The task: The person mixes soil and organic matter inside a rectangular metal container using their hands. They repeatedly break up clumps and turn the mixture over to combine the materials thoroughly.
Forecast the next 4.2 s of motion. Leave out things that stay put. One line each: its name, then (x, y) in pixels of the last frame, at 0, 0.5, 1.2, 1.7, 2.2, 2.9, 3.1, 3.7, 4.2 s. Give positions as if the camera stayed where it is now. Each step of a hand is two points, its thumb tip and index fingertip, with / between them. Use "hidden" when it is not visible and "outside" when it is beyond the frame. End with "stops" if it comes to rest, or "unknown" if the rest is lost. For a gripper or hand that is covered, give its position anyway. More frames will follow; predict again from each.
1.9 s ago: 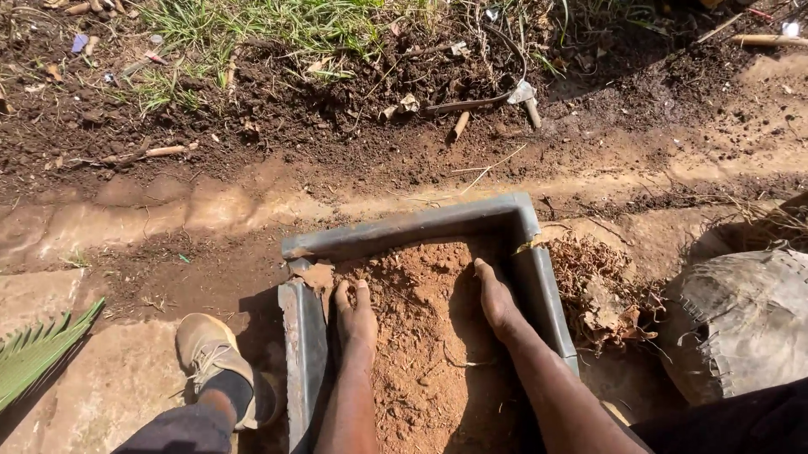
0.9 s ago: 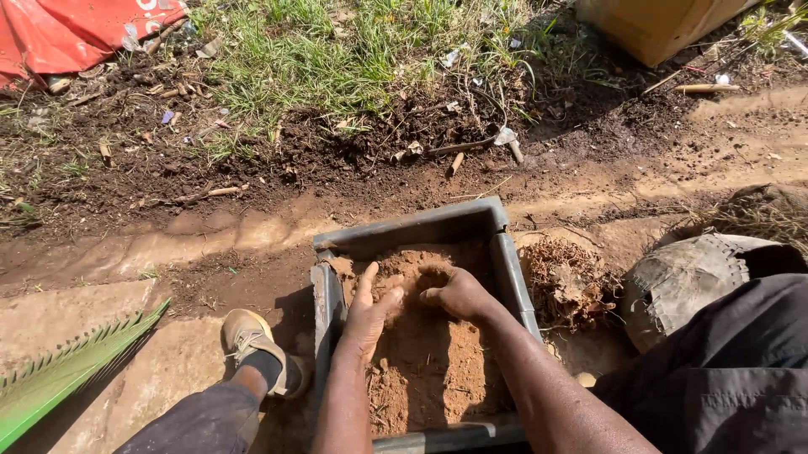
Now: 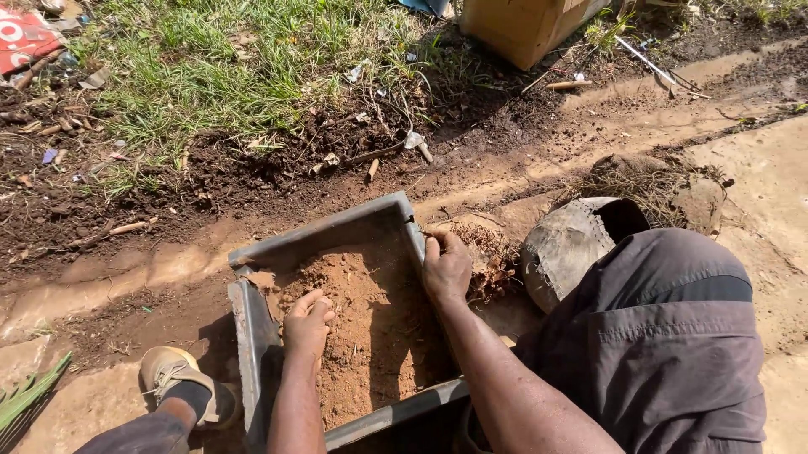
reddish-brown soil mixture: (357, 330) (349, 331) (351, 342) (350, 324) (348, 330) (347, 328) (342, 328) (339, 333) (349, 333)
left hand: (329, 299)/(321, 291) (318, 326)/(312, 325) (325, 324)/(311, 330) (337, 290)/(323, 288) (323, 315)/(309, 312) (339, 338)/(320, 328) (371, 365)/(333, 334) (353, 336)/(337, 334) (316, 326)/(311, 313)
right hand: (433, 245)/(431, 239) (399, 274)/(396, 274) (375, 297)/(390, 322) (351, 283)/(358, 273) (373, 316)/(375, 311) (382, 308)/(382, 301) (384, 273)/(376, 264) (363, 244)/(363, 243) (382, 297)/(387, 305)

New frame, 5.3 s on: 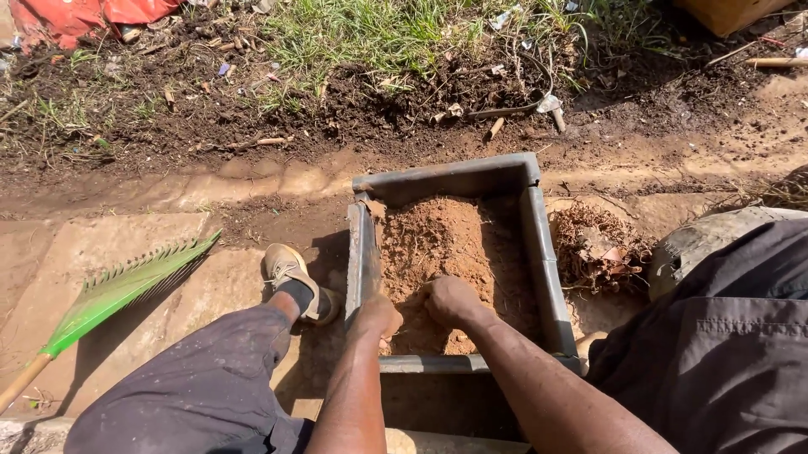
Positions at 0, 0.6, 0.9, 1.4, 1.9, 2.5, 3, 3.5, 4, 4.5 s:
left hand: (391, 322)/(390, 315) (416, 330)/(391, 327) (392, 323)/(385, 315) (402, 301)/(405, 306) (418, 279)/(424, 277) (415, 233)/(415, 227) (415, 257)/(416, 262) (492, 238)/(502, 228) (411, 250)/(392, 248) (405, 241)/(393, 244)
right hand: (428, 296)/(425, 298) (444, 296)/(438, 292) (484, 270)/(476, 271) (498, 285)/(495, 284) (470, 256)/(471, 243) (585, 199)/(585, 200) (465, 226)/(464, 225) (603, 200)/(604, 195) (489, 225)/(511, 234) (456, 226)/(473, 239)

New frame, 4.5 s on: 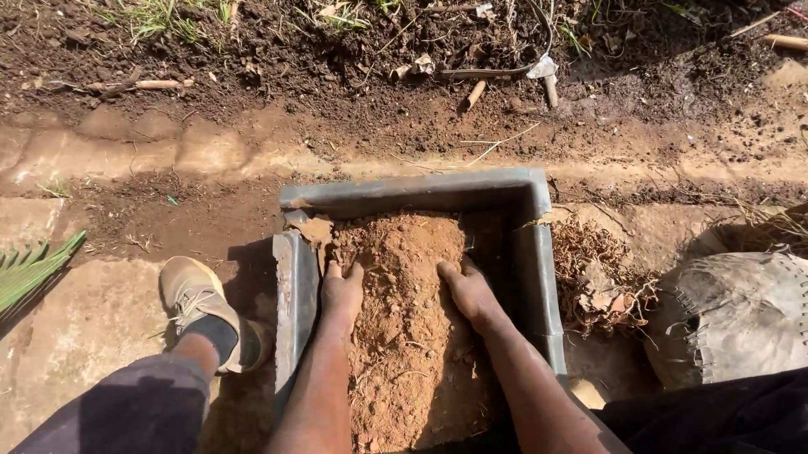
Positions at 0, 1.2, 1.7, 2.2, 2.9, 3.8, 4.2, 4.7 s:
reddish-brown soil mixture: (407, 322) (408, 346) (418, 348) (409, 335) (427, 364) (428, 382) stops
left hand: (359, 273)/(342, 268) (360, 322)/(338, 297) (375, 328)/(373, 307) (392, 316)/(390, 301) (382, 337)/(379, 297) (444, 327)/(443, 311) (434, 325)/(441, 309) (444, 342)/(442, 318)
right hand: (429, 262)/(448, 271) (465, 298)/(462, 277) (471, 287)/(464, 273) (438, 237)/(438, 228) (460, 271)/(452, 257) (476, 301)/(473, 299) (431, 318)/(435, 279) (425, 325)/(423, 298)

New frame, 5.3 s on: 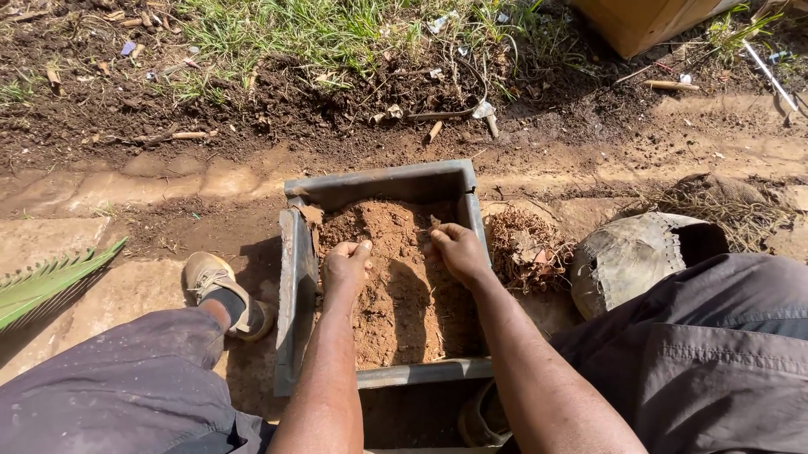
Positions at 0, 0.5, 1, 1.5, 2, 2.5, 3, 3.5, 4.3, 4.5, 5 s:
reddish-brown soil mixture: (393, 284) (393, 284) (380, 279) (383, 276) (381, 282) (375, 294) (379, 281) (381, 284) (383, 284) (376, 288) (370, 293)
left hand: (364, 245)/(365, 250) (343, 257)/(345, 252) (349, 290)/(349, 275) (345, 277)/(349, 256) (355, 315)/(363, 309) (346, 289)/(353, 276) (367, 301)/(373, 289) (362, 293)/(363, 286) (368, 326)/(365, 313) (357, 314)/(360, 313) (352, 294)/(343, 295)
right hand: (434, 232)/(430, 234) (507, 209)/(517, 212) (419, 242)/(419, 235) (426, 236)/(429, 230) (381, 301)/(381, 300) (433, 251)/(436, 264) (420, 297)/(418, 288) (430, 271)/(430, 276) (412, 292)/(418, 279) (415, 286)/(413, 280) (403, 271)/(403, 282)

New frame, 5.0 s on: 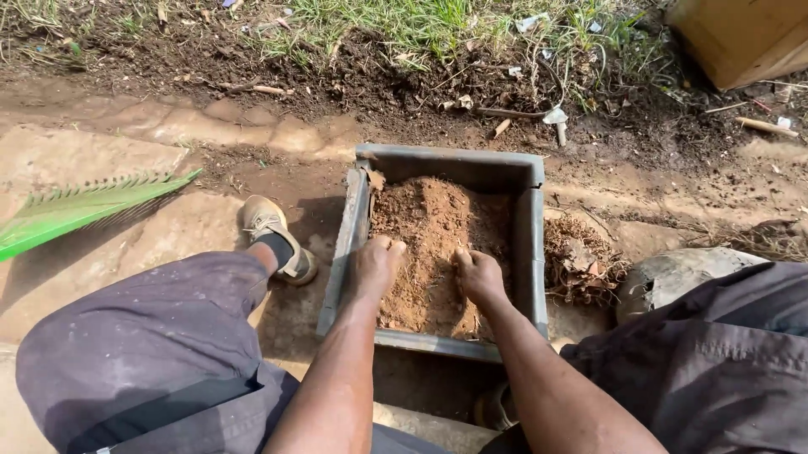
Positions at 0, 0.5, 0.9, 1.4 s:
left hand: (406, 257)/(395, 258) (385, 270)/(385, 240) (405, 267)/(402, 263) (415, 319)/(381, 301)
right hand: (454, 249)/(451, 261) (450, 256)/(457, 253) (439, 273)/(446, 275) (444, 301)/(454, 317)

